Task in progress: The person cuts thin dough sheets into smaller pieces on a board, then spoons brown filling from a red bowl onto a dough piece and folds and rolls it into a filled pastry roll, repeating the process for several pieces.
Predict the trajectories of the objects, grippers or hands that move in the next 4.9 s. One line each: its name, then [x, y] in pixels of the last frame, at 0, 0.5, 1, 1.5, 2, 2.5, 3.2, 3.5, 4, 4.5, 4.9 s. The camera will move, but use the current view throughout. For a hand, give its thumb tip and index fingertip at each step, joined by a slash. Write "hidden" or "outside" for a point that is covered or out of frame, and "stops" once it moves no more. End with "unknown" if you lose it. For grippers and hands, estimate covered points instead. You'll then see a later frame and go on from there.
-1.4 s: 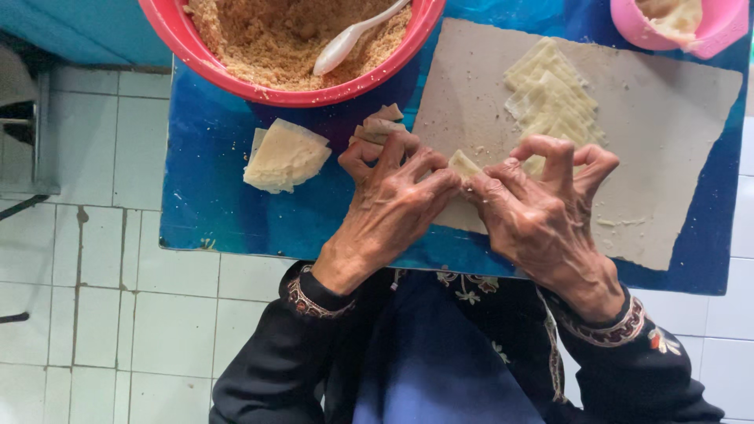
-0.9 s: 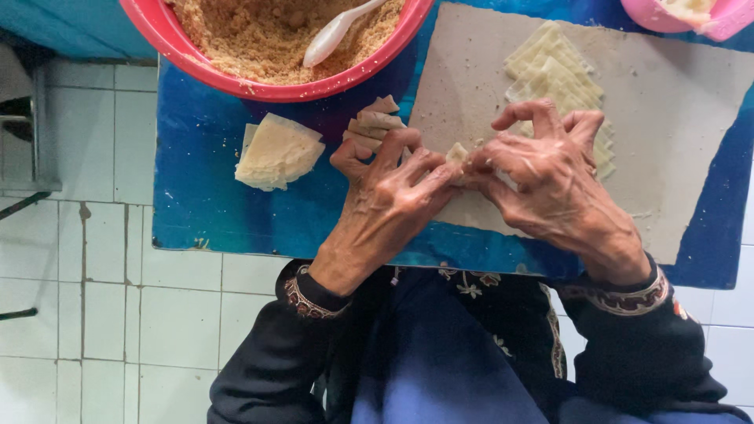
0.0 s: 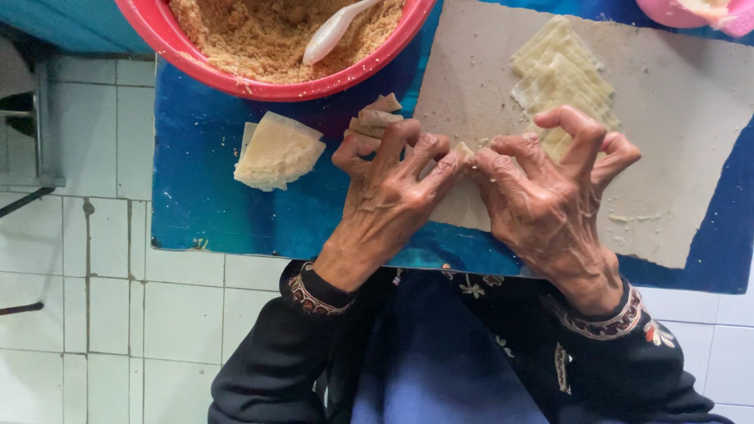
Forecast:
small rolled dough wrapper: [464, 152] [472, 150] [471, 150] [465, 128] [459, 115] [459, 215] [328, 131] stops
thin triangular dough wrapper: hidden hidden hidden hidden hidden [583, 150] [575, 150] [619, 116] [467, 165] [486, 180] [486, 180]
white plastic spoon: [336, 26] [336, 26] [336, 26] [336, 26] [336, 26] [336, 26] [336, 26] [336, 26] [336, 26] [336, 26] [351, 1]
left hand: [445, 179]/[459, 152] [449, 177]/[458, 156] [445, 170]/[457, 146] [408, 146]/[422, 94] [390, 131]/[373, 104] [428, 224]/[446, 202] [516, 208]/[547, 159] [511, 189]/[545, 150] [433, 186]/[443, 145] [463, 199]/[461, 168] [486, 222]/[482, 179]
right hand: [481, 172]/[480, 157] [480, 168]/[483, 155] [475, 164]/[481, 149] [486, 158]/[495, 122] [487, 118]/[485, 108] [471, 226]/[479, 198] [586, 173]/[598, 164] [636, 126]/[646, 122] [483, 185]/[487, 176] [441, 21]/[442, 10] outside

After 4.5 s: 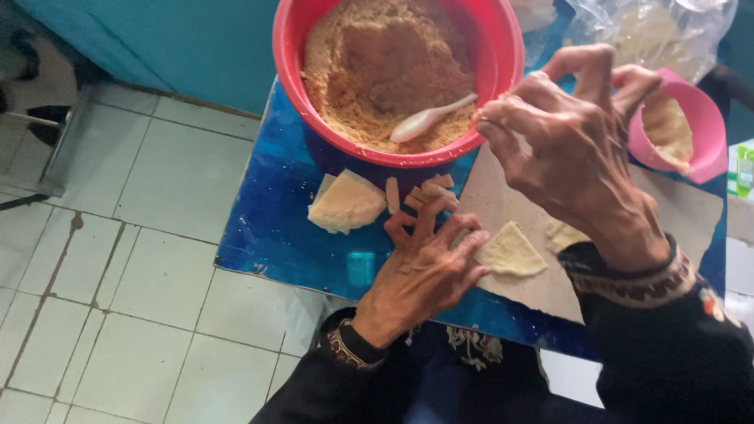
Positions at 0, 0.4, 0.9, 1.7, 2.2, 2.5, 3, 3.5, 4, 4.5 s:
white plastic spoon: [428, 118] [425, 110] [394, 94] [558, 232] [548, 256] [548, 255] [539, 256] [553, 260] [540, 252] [528, 264]
left hand: [483, 273]/[485, 246] [501, 296]/[500, 259] [500, 295]/[507, 241] [488, 291]/[485, 239] [480, 288]/[477, 237] [481, 288]/[480, 238] [482, 286]/[482, 240] [485, 269]/[491, 247] [474, 241]/[472, 232] [459, 263]/[462, 235]
right hand: [490, 137]/[492, 130] [452, 109]/[458, 103] [422, 84]/[437, 96] [589, 241]/[589, 233] [567, 267]/[571, 257] [574, 270]/[573, 257] [566, 276]/[570, 261] [555, 277]/[569, 261] [546, 266]/[553, 252] [549, 279]/[539, 265]

